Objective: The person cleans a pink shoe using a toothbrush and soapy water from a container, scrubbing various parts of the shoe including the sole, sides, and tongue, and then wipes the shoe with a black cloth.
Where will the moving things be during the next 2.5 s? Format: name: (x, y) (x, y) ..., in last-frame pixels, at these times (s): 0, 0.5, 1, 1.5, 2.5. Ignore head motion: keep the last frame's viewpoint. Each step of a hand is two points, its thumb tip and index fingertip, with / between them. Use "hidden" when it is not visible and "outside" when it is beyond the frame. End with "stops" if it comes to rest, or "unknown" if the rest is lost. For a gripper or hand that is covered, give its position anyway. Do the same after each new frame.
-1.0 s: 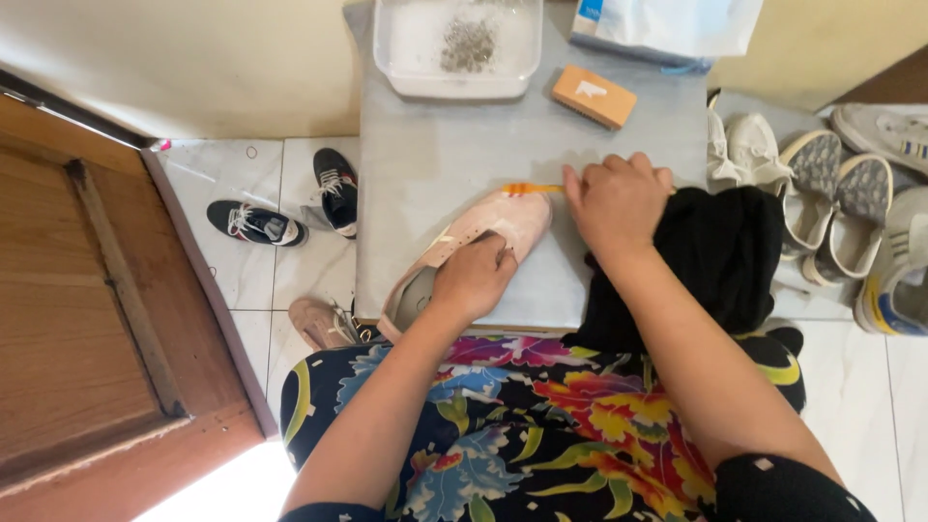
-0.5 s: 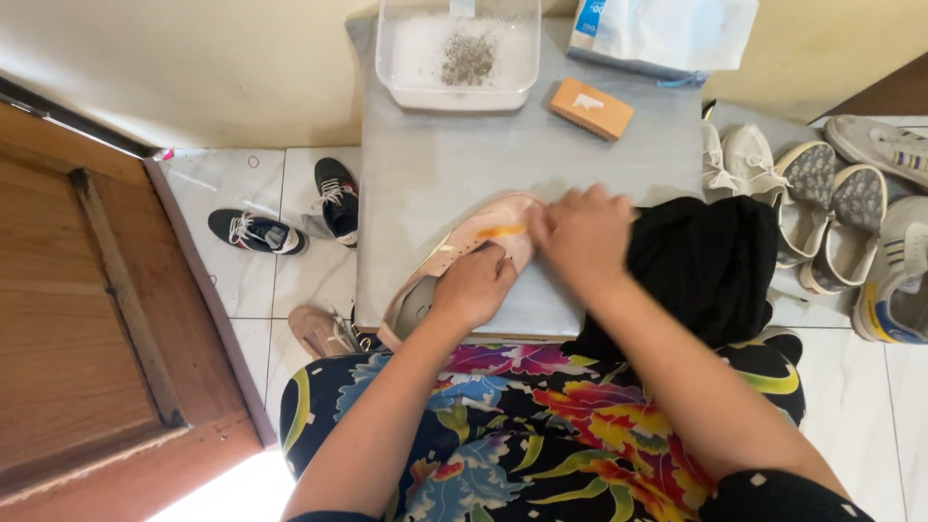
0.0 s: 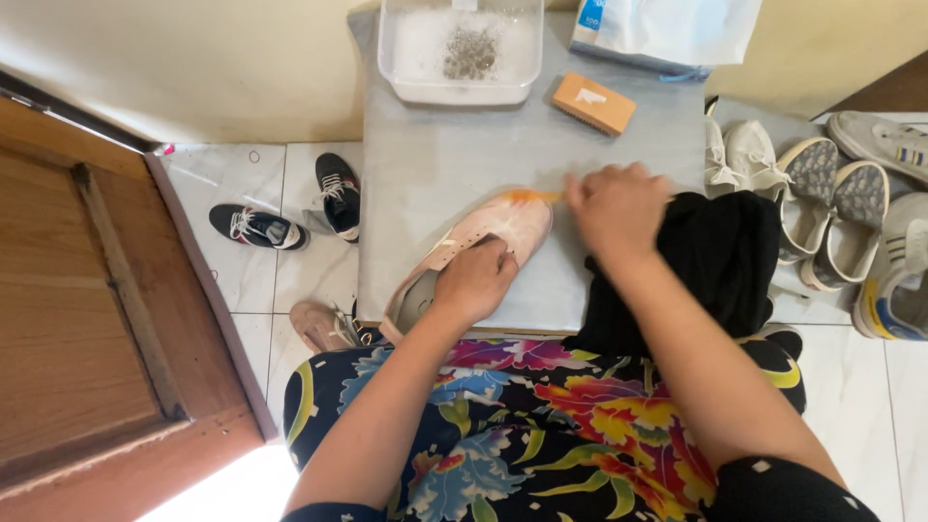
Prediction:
orange toothbrush: (558, 197) (609, 166) (590, 226) (578, 224) (554, 228)
right hand: (567, 180)/(590, 193) (625, 156)/(644, 175) (628, 257)/(600, 235) (608, 253)/(583, 228) (590, 269)/(556, 232)

